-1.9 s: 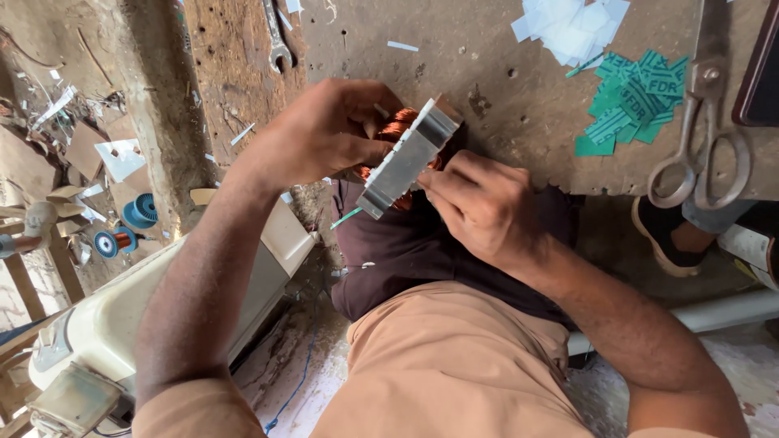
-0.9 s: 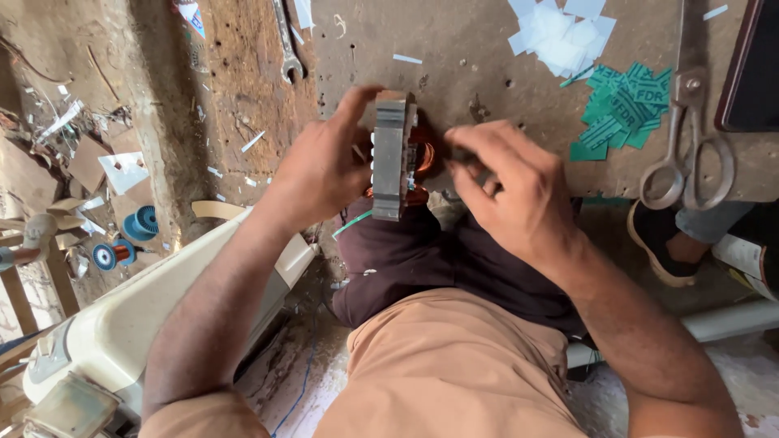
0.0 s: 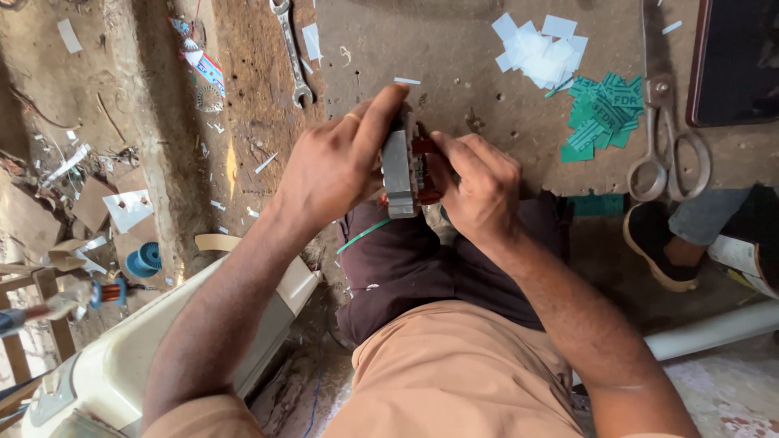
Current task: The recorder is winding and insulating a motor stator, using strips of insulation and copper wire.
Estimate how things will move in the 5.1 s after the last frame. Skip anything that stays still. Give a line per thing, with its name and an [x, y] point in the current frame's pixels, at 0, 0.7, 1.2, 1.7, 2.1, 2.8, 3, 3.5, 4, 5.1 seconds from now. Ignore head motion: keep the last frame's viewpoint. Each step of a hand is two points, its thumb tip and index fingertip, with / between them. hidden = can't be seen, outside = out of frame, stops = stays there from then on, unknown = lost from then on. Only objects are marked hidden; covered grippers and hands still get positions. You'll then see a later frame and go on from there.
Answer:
left hand: [385, 160]/[395, 80] [368, 156]/[392, 78] [378, 149]/[400, 104] [374, 146]/[393, 98] [369, 144]/[375, 88] [377, 169]/[367, 109] [370, 155]/[381, 156] [380, 141]/[390, 168] [382, 138]/[393, 165] [378, 167]/[383, 146]
right hand: [432, 155]/[435, 135] [432, 160]/[433, 138] [427, 154]/[429, 136] [441, 154]/[430, 138] [462, 169]/[449, 141] [430, 176]/[425, 116] [423, 175]/[433, 144] [424, 163]/[411, 153] [427, 183]/[409, 174] [423, 168]/[408, 145]

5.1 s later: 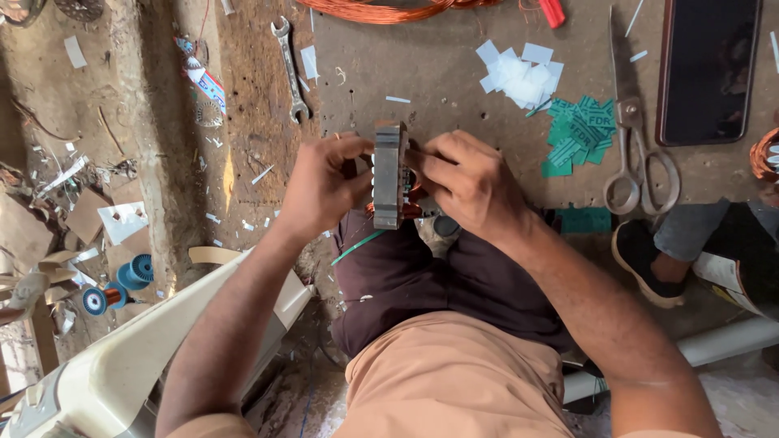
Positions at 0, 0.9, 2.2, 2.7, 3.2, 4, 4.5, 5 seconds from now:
left hand: [377, 174]/[383, 153] [377, 184]/[387, 156] [379, 156]/[390, 109] [375, 155]/[393, 116] [367, 158]/[379, 159] [381, 171]/[386, 153] [376, 176]/[384, 153] [375, 167]/[382, 156]
right hand: [422, 174]/[408, 151] [427, 163]/[427, 156] [415, 169]/[425, 153] [416, 159]/[422, 153] [452, 161]/[428, 144] [422, 171]/[416, 157] [420, 165]/[424, 156] [414, 177]/[415, 156]

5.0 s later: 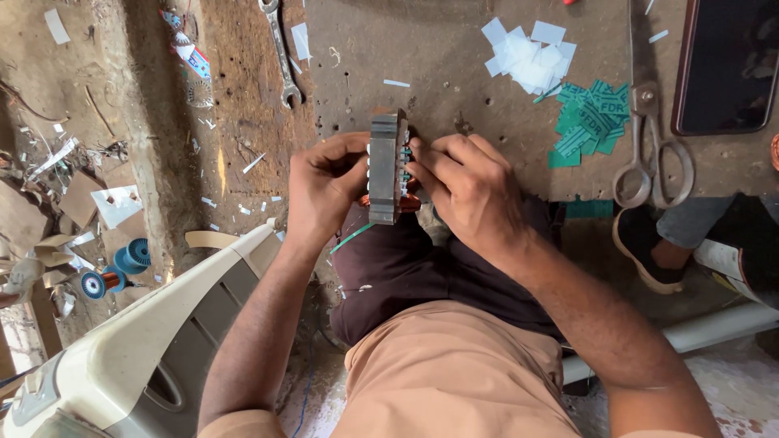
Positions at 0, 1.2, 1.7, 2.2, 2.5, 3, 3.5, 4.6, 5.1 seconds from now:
small white insulation piece: [494, 32] [494, 32] [456, 58] [470, 208] [435, 264] [430, 278] [410, 145] hidden hidden
left hand: [373, 157]/[380, 145] [379, 144]/[387, 100] [377, 148]/[373, 93] [323, 197]/[321, 193] [425, 269]/[427, 249] [423, 282]/[423, 276] [373, 139]/[368, 103] [376, 147]/[392, 99] [386, 144]/[389, 102]
right hand: [413, 168]/[415, 145] [423, 154]/[425, 140] [455, 97]/[460, 65] [487, 214]/[483, 207] [448, 273]/[454, 251] [442, 283]/[448, 270] [428, 158]/[426, 143] [425, 148]/[425, 141] [422, 156]/[436, 137]

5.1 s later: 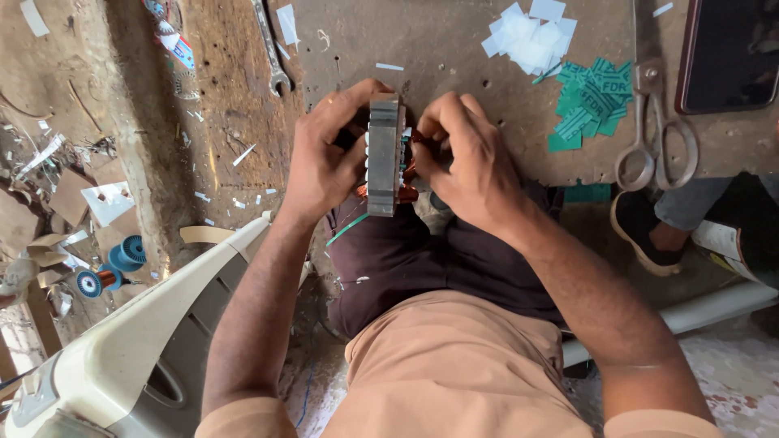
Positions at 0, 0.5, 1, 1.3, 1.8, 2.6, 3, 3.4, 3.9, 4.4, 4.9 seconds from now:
motor stator with copper windings: [383, 157] [382, 152] [381, 151] [382, 152] [382, 154] [385, 130] [382, 136] [372, 151] [392, 155] [375, 137] [389, 123]
left hand: [377, 133]/[379, 88] [354, 139]/[382, 86] [359, 136]/[381, 82] [360, 136]/[383, 80] [349, 152]/[340, 102] [378, 107]/[384, 88] [372, 113]/[383, 94] [358, 113]/[364, 130] [394, 191]/[358, 137] [321, 124]/[360, 97] [352, 89]/[391, 83]
right hand: [414, 145]/[429, 125] [402, 130]/[435, 113] [397, 130]/[432, 116] [396, 132]/[430, 116] [452, 145]/[442, 131] [379, 203]/[382, 184] [384, 201]/[381, 182] [440, 184]/[438, 166] [405, 213]/[417, 189] [419, 184]/[403, 176] [399, 171]/[377, 167]

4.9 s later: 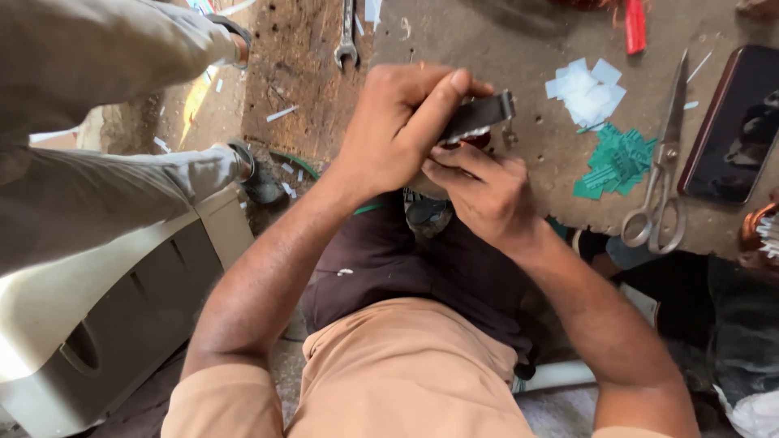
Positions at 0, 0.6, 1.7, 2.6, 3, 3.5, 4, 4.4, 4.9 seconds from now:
motor stator with copper windings: [458, 122] [462, 114] [460, 116] [464, 128] [456, 137] [459, 137] [468, 132] [463, 129] [458, 151]
left hand: [457, 78]/[476, 86] [473, 63]/[485, 76] [475, 55]/[479, 80] [442, 184]/[435, 149] [441, 200]/[428, 164] [438, 190]/[422, 161] [436, 146]/[465, 49] [433, 188]/[426, 139] [433, 182]/[432, 163]
right hand: [437, 169]/[423, 160] [413, 162]/[436, 148] [445, 166]/[433, 153] [456, 186]/[479, 176] [448, 189]/[470, 180] [449, 194]/[470, 179] [548, 139]/[512, 55] [508, 170]/[508, 143] [483, 179]/[482, 165]

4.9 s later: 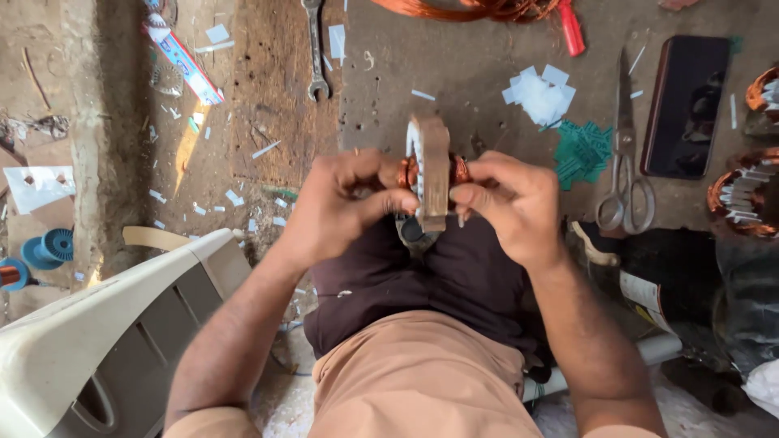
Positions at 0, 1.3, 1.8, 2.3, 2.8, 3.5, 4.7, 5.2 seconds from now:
motor stator with copper windings: [430, 172] [426, 165] [424, 166] [424, 168] [434, 169] [411, 174] [414, 191] [414, 191]
left hand: [411, 204]/[408, 185] [408, 157]/[408, 171] [394, 143]/[395, 177] [396, 148]/[396, 178] [446, 236]/[471, 162] [405, 181]/[367, 149] outside [256, 295]/[269, 275]
right hand: [459, 194]/[456, 181] [454, 189]/[462, 152] [526, 182]/[517, 168] [463, 214]/[463, 184] [571, 191]/[576, 182] [481, 177]/[484, 173] [482, 181]/[486, 176] [473, 269]/[474, 254]

